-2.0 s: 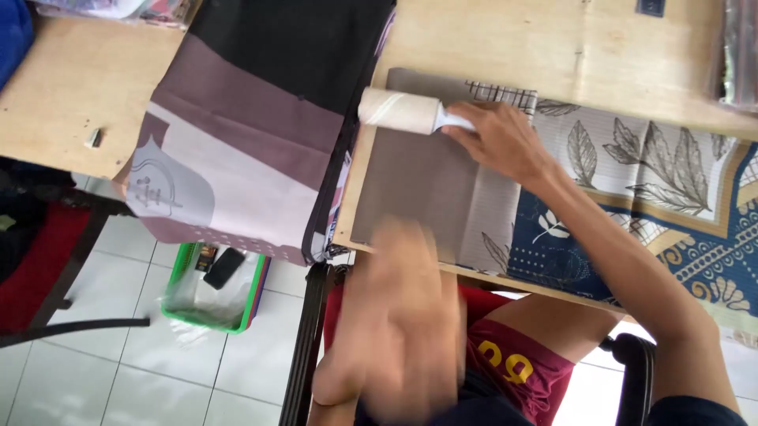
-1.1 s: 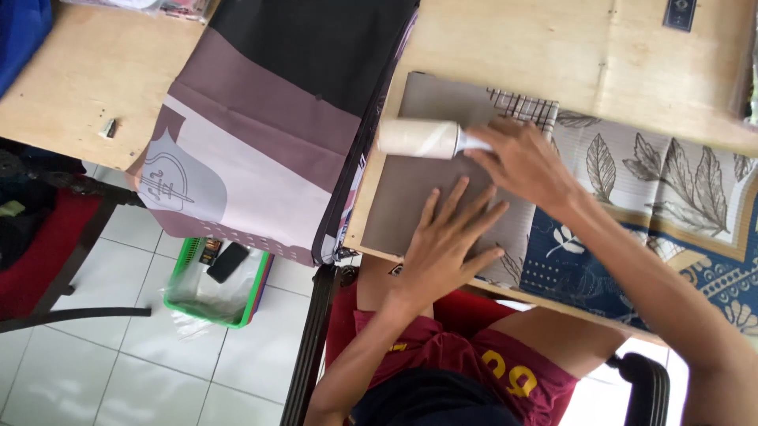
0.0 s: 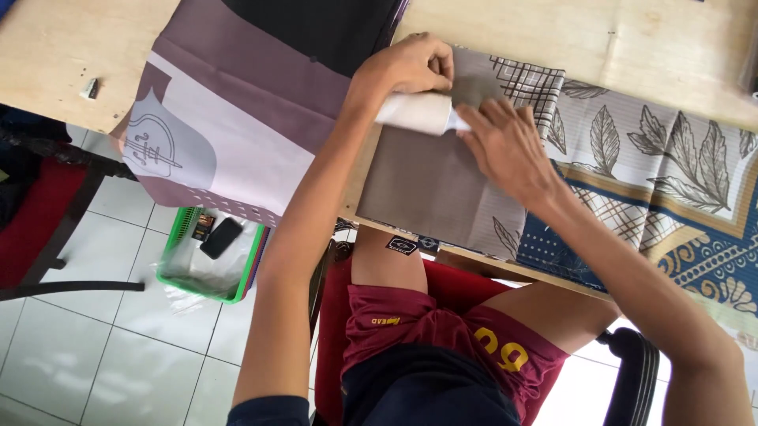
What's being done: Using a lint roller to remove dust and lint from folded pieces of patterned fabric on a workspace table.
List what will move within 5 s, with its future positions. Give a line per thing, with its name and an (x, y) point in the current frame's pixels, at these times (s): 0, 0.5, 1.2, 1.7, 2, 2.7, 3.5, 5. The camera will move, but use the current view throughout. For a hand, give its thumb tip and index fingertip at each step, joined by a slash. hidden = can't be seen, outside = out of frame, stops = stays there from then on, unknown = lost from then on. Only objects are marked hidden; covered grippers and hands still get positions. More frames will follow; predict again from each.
white lint roller: (426, 114) (419, 215) (444, 195) (436, 232) (484, 166) (548, 162) (624, 168) (545, 76)
left hand: (444, 87)/(446, 86) (439, 105)/(440, 83) (438, 104)/(442, 82) (437, 103)/(442, 82) (438, 103)/(442, 83) (528, 99)/(529, 102) (551, 197)/(547, 203) (498, 290)/(564, 268)
right hand: (465, 132)/(460, 112) (476, 228)/(462, 207) (501, 221)/(487, 198) (484, 261)/(481, 230) (529, 200)/(526, 178) (593, 197)/(597, 174) (653, 210)/(652, 192) (585, 96)/(576, 78)

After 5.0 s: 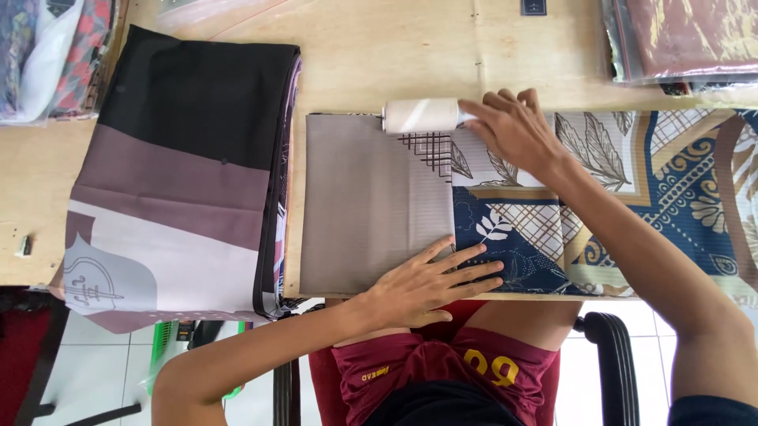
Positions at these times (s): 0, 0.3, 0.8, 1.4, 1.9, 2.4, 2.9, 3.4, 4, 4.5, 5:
white lint roller: (432, 115) (439, 105) (433, 129) (383, 130) (424, 130) (484, 145) (438, 131) (430, 146) (415, 103) (439, 145) (489, 130)
left hand: (454, 318)/(499, 283) (450, 316)/(501, 281) (451, 317)/(500, 283) (362, 155)/(353, 119) (369, 159)/(351, 123) (453, 264)/(462, 214) (479, 321)/(496, 264) (477, 316)/(496, 262) (479, 317)/(494, 261) (479, 315)/(495, 263) (448, 257)/(455, 217)
right hand: (470, 124)/(458, 109) (473, 122)/(468, 103) (471, 141)/(475, 135) (409, 191)/(394, 184) (418, 189)/(410, 185) (525, 183)/(532, 170) (484, 135)/(471, 126) (477, 152)/(467, 136) (460, 114)/(451, 100) (485, 152)/(477, 144) (506, 195)/(511, 169)

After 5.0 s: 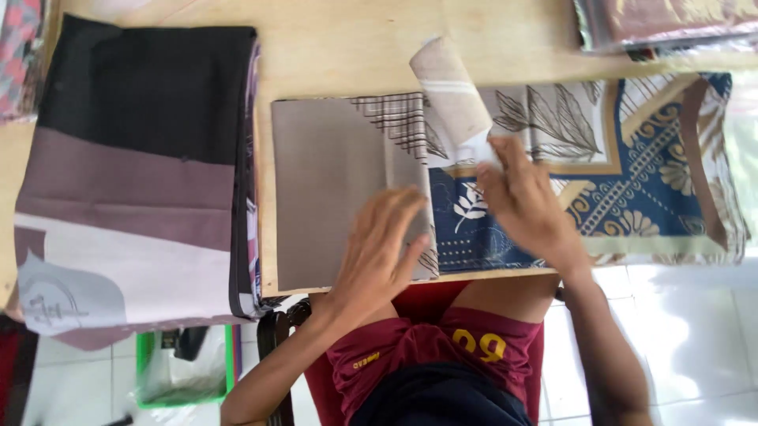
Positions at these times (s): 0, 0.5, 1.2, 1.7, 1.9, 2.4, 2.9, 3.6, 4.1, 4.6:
white lint roller: (457, 104) (449, 227) (463, 242) (583, 235) (587, 213) (439, 124) (522, 115) (472, 111) (532, 105) (512, 101)
left hand: (426, 240)/(430, 198) (424, 221)/(422, 180) (429, 222)/(426, 178) (429, 225)/(425, 177) (429, 219)/(419, 169) (415, 134)/(410, 94) stops
right hand: (479, 171)/(482, 144) (454, 288)/(445, 285) (473, 308)/(461, 303) (569, 295)/(560, 287) (576, 287)/(565, 265) (440, 189)/(430, 182) (513, 172)/(500, 173) (469, 170)/(458, 172) (519, 166)/(505, 167) (503, 156)/(490, 157)

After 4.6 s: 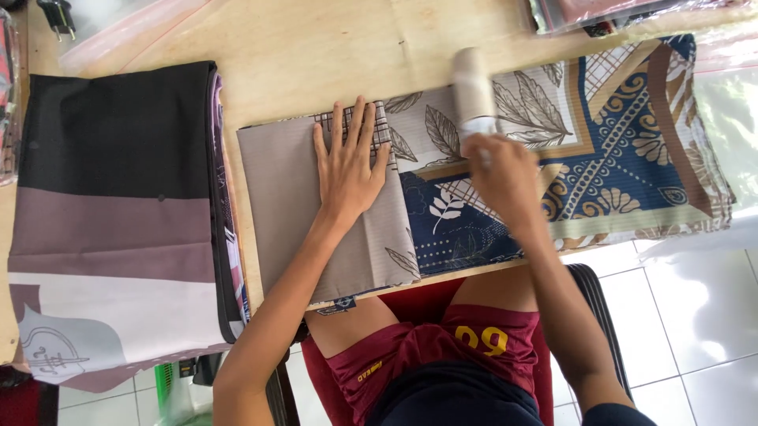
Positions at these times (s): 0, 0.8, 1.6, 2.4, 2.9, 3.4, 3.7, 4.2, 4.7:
white lint roller: (475, 99) (488, 200) (578, 182) (441, 235) (562, 204) (559, 197) (481, 229) (502, 232) (445, 247)
right hand: (473, 155)/(461, 157) (487, 265)/(471, 260) (579, 248)/(563, 234) (459, 300)/(445, 294) (553, 269)/(534, 261) (556, 258)/(536, 256) (491, 304)/(474, 302) (500, 298)/(489, 292) (454, 308)/(443, 309)

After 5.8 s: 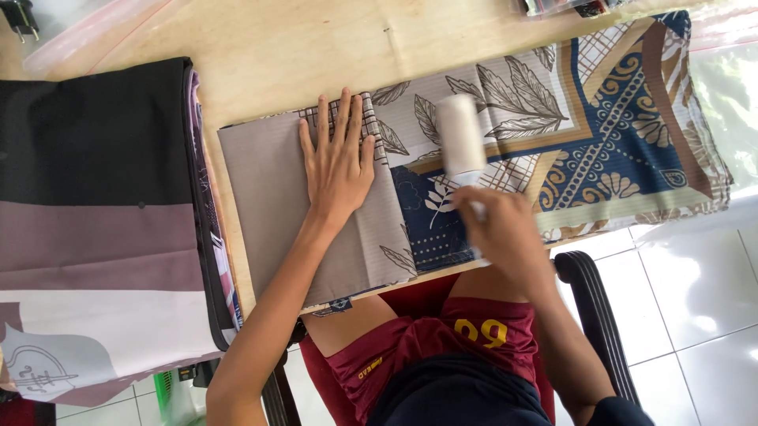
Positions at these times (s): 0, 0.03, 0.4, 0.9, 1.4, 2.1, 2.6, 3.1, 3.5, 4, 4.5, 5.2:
white lint roller: (462, 147) (474, 143) (458, 118) (463, 99) (393, 122) (466, 132) (519, 152) (433, 231) (552, 213) (490, 241) (525, 196) (382, 180)
left hand: (371, 138)/(360, 97) (371, 139)/(360, 98) (371, 138)/(360, 97) (371, 139)/(359, 98) (371, 138)/(359, 99) (370, 138)/(360, 97) (370, 139)/(359, 97) (371, 137)/(358, 96) (371, 137)/(358, 96) (372, 138)/(357, 96) (380, 186)/(364, 132) (413, 315)/(437, 270)
right hand: (466, 207)/(451, 209) (475, 206)/(459, 206) (457, 184)/(442, 185) (462, 156)/(448, 157) (405, 182)/(391, 182) (468, 204)/(453, 207) (513, 214)/(497, 211) (443, 291)/(434, 292) (535, 279)/(522, 274) (487, 307)/(476, 302) (537, 261)/(552, 237) (433, 183)/(417, 174)

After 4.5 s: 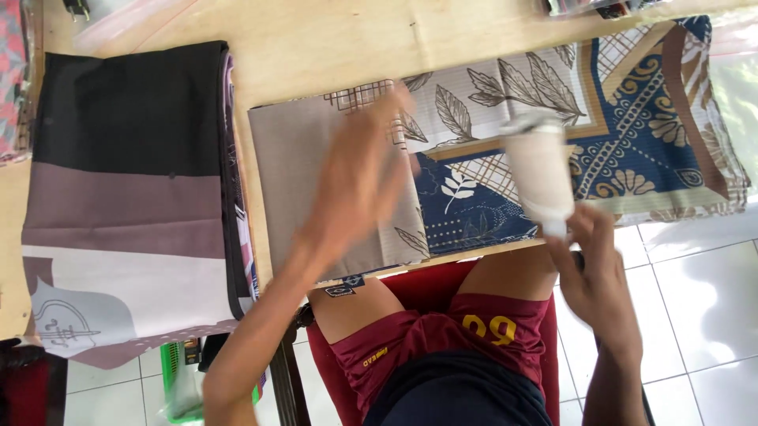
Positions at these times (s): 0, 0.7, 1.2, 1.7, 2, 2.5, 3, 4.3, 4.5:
white lint roller: (542, 180) (403, 164) (389, 87) (393, 214) (367, 114) (317, 214) (278, 141) (317, 190) (325, 242)
left hand: (403, 162)/(391, 109) (424, 297)/(452, 251) (427, 309)/(451, 252) (431, 314)/(433, 258) (426, 308)/(437, 259) (394, 305)/(373, 245) (392, 305)/(376, 246) (291, 149)/(298, 136) (291, 151)/(298, 134)
right hand: (551, 244)/(568, 221) (452, 170)/(436, 160) (434, 97)/(428, 84) (439, 209)/(424, 200) (409, 115)/(398, 103) (364, 204)/(349, 191) (323, 133)/(305, 126) (373, 183)/(347, 179) (378, 227)/(354, 219)

